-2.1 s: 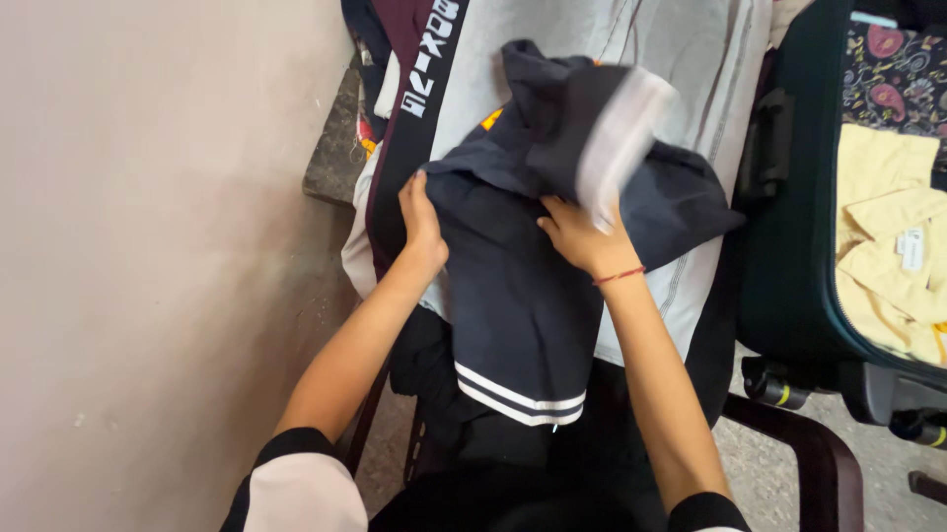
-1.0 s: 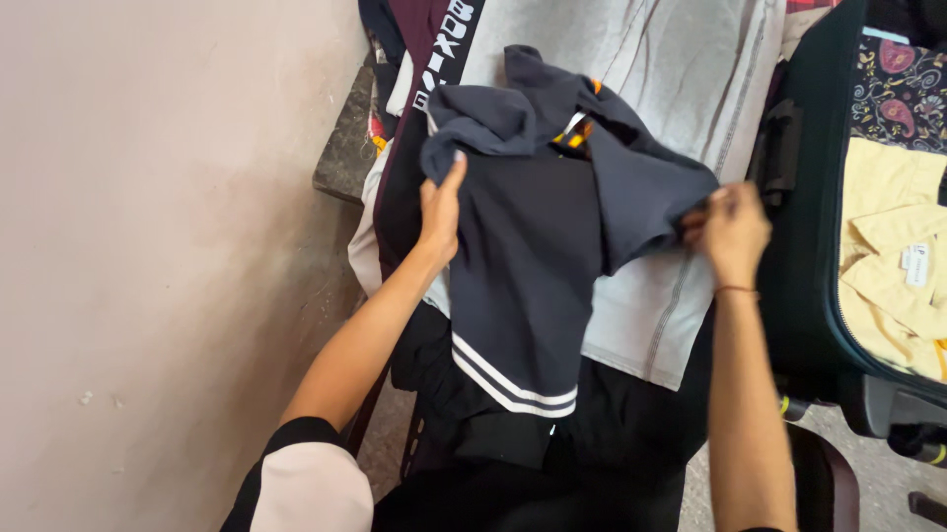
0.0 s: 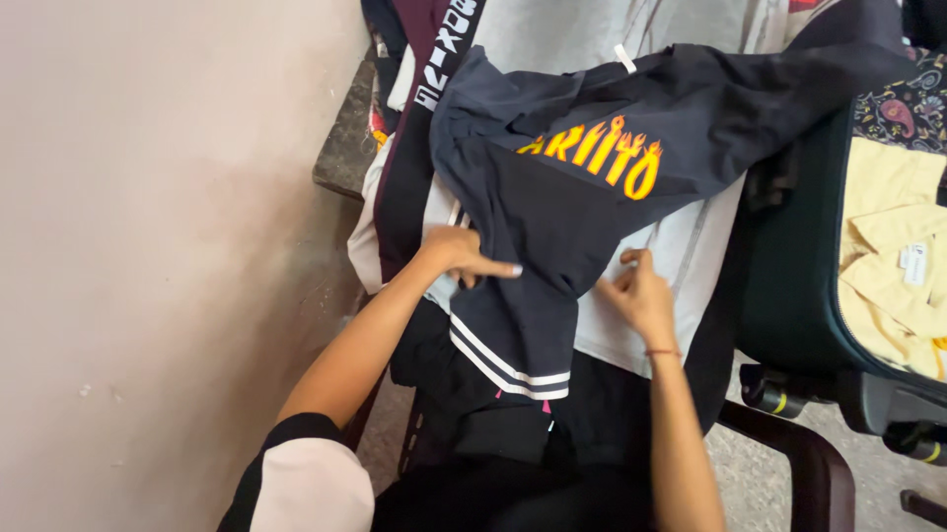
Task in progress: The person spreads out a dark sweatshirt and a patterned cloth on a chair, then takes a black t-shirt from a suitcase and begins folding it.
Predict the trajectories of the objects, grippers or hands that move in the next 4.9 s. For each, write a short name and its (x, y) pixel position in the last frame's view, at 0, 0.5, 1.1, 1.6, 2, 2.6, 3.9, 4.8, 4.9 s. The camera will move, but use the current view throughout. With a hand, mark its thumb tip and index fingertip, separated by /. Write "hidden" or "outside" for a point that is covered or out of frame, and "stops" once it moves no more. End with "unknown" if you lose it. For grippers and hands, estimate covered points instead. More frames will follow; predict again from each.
dark Naruto sweatshirt: (570, 192) (580, 185) (586, 204) (620, 234) (572, 262) (581, 272) (588, 277) (578, 260) (581, 265)
left hand: (515, 274)/(464, 270) (561, 269)/(548, 228) (538, 235)/(576, 260) (534, 219)/(542, 191) (424, 300)/(399, 244) (461, 333)/(482, 301) (452, 311)/(440, 248) (457, 387)/(426, 309) (452, 382)/(425, 324)
right hand: (601, 280)/(626, 258) (552, 293)/(557, 266) (538, 301)/(541, 270) (805, 363)/(869, 342) (686, 424)/(715, 393) (796, 447)/(787, 424) (730, 417)/(732, 405) (683, 369)/(692, 362) (708, 378)/(710, 371)

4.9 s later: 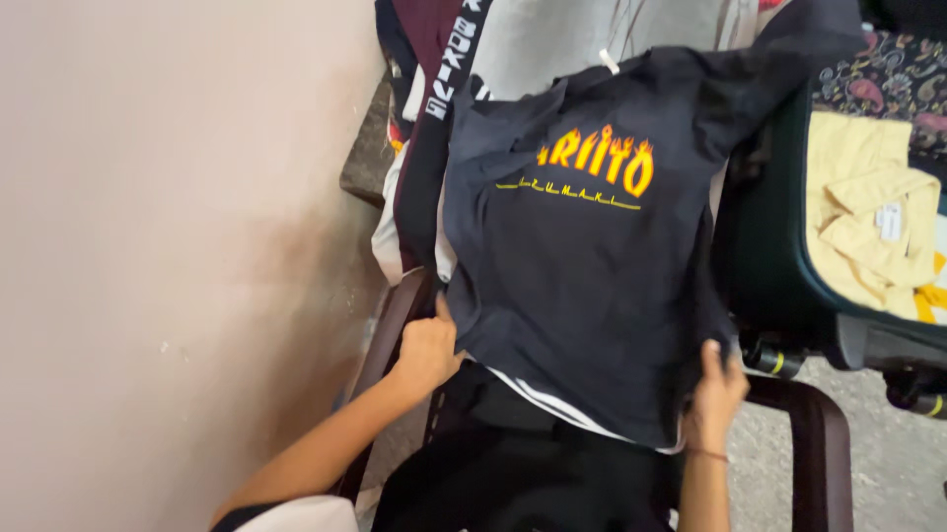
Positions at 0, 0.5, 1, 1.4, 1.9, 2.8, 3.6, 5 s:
dark Naruto sweatshirt: (580, 241) (573, 216) (553, 254) (594, 107) outside (560, 110) (553, 129) (538, 132)
left hand: (467, 354)/(440, 301) (425, 241)/(428, 223) (451, 341)/(436, 334) (476, 40)/(468, 53) outside (390, 210)/(398, 199) (483, 195)/(480, 157) (585, 193)/(579, 156)
right hand: (707, 341)/(709, 337) (732, 314)/(714, 300) (661, 378)/(669, 372) (779, 25)/(767, 22) unknown

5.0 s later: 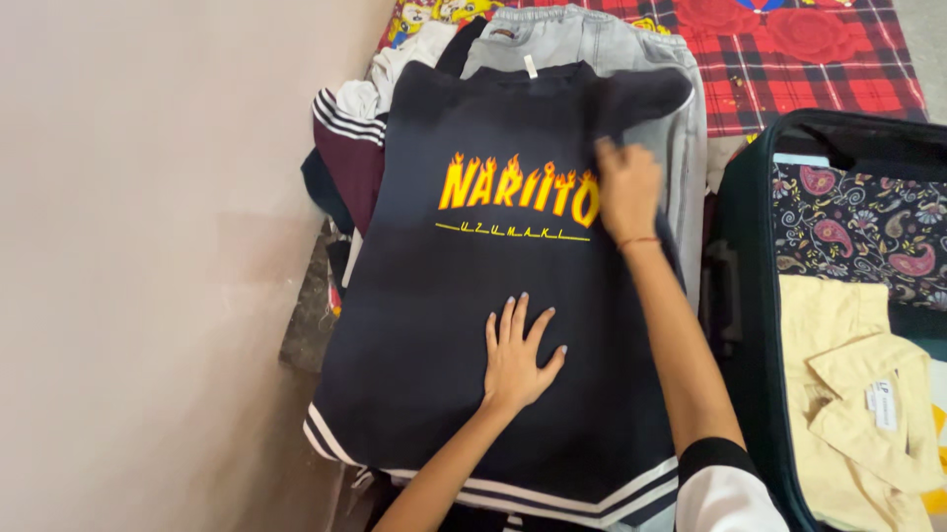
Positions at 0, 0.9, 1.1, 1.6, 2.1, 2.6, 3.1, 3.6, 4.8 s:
dark Naruto sweatshirt: (500, 281) (497, 282) (498, 281) (509, 282) (506, 282) (502, 283) (501, 283) (503, 282) (531, 300)
left hand: (561, 351)/(549, 308) (560, 350)/(542, 312) (559, 352)/(544, 311) (555, 353)/(541, 311) (554, 352)/(542, 310) (551, 349)/(537, 308) (542, 337)/(531, 298) (393, 158)/(356, 143) (526, 171)/(484, 151)
right hand: (610, 169)/(606, 149) (461, 259)/(447, 253) (498, 239)/(493, 233) (734, 141)/(784, 86) (536, 240)/(548, 202) (597, 286)/(623, 258) (595, 289)/(620, 263) stops

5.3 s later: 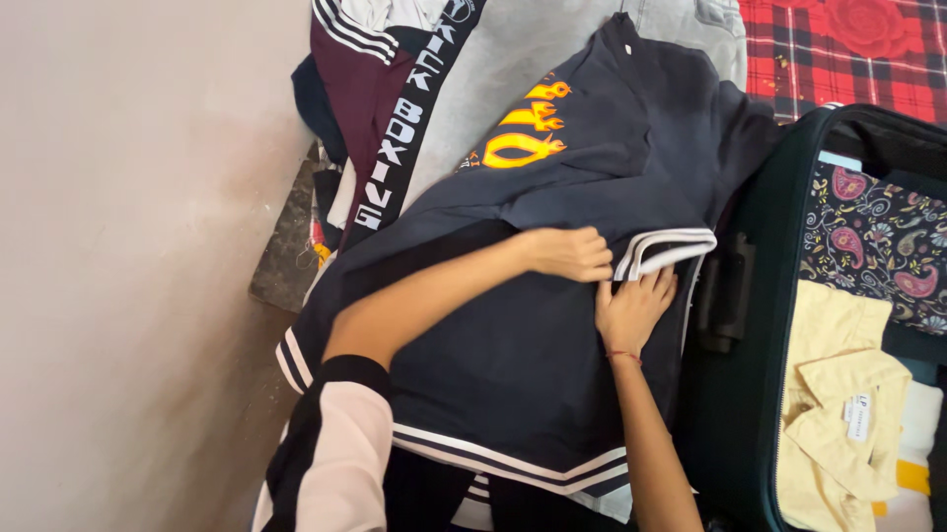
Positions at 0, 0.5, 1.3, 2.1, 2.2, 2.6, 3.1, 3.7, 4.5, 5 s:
dark Naruto sweatshirt: (540, 259) (516, 238) (518, 239) (523, 233) (525, 241) (525, 239) (521, 250) (527, 253) (531, 290) (523, 280)
left hand: (599, 267)/(590, 264) outside (505, 257)/(481, 212) (505, 331)/(489, 279) (501, 358)/(483, 300) (487, 396)/(471, 337) (458, 372)/(461, 315) (338, 286)/(314, 280) (286, 326)/(283, 304) (291, 362)/(302, 316)
right hand: (605, 274)/(640, 251) (608, 265)/(639, 242) (606, 266)/(639, 244) (586, 333)/(610, 300) (585, 353)/(608, 320) (581, 409)/(604, 374) (591, 435)/(618, 417) (642, 432)/(689, 435) (713, 500)/(721, 517) (689, 501)/(708, 505)

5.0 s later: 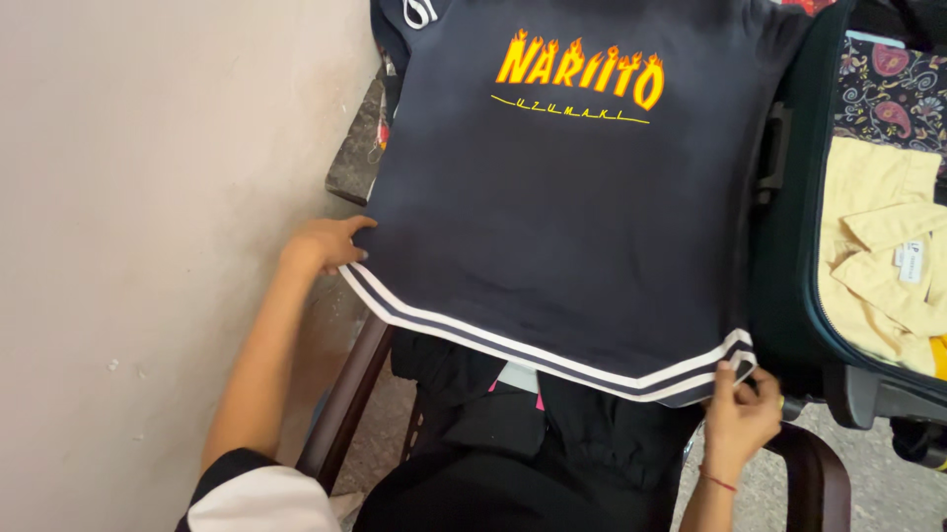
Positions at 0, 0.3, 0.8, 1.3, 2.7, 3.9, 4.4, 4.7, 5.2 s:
black paisley patterned cloth: (897, 98) (897, 98) (897, 98) (897, 98) (897, 98) (909, 111) (930, 99) (929, 77) (780, 14)
left hand: (360, 257)/(368, 224) (459, 237)/(463, 192) (587, 224)/(588, 184) (581, 264)/(585, 210) (577, 280)/(583, 207) (575, 273)/(578, 211) (575, 273)/(578, 211) (576, 272)/(578, 210) (582, 277)/(579, 216)
right hand: (726, 364)/(745, 369) (691, 336)/(708, 331) (601, 250)/(621, 215) (600, 263)/(623, 231) (610, 237)/(625, 225) (903, 160)/(890, 173) outside outside outside

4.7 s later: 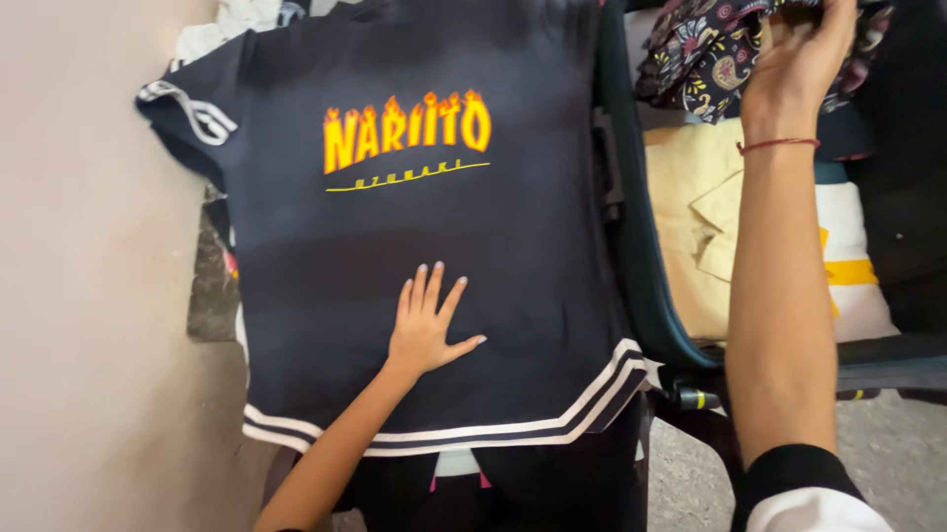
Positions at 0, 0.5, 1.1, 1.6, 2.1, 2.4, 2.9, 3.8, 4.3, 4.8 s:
black paisley patterned cloth: (732, 52) (561, 58) (453, 215) (410, 222) (446, 258) (428, 268) stops
left hand: (482, 338)/(460, 278) (490, 340)/(466, 281) (424, 268)/(420, 250) (336, 261)/(316, 246) (352, 268)/(330, 236) (332, 286)/(320, 264) (335, 286)/(320, 267) (315, 259)/(335, 272) (285, 263)/(334, 270) (319, 269)/(340, 284)
right hand: outside (680, 2)/outside (526, 244)/(502, 240) (516, 240)/(528, 229) (523, 340)/(535, 331) (501, 363)/(524, 330) (467, 390)/(464, 380) (377, 356)/(375, 344) (322, 326)/(329, 280) (376, 272)/(371, 272)

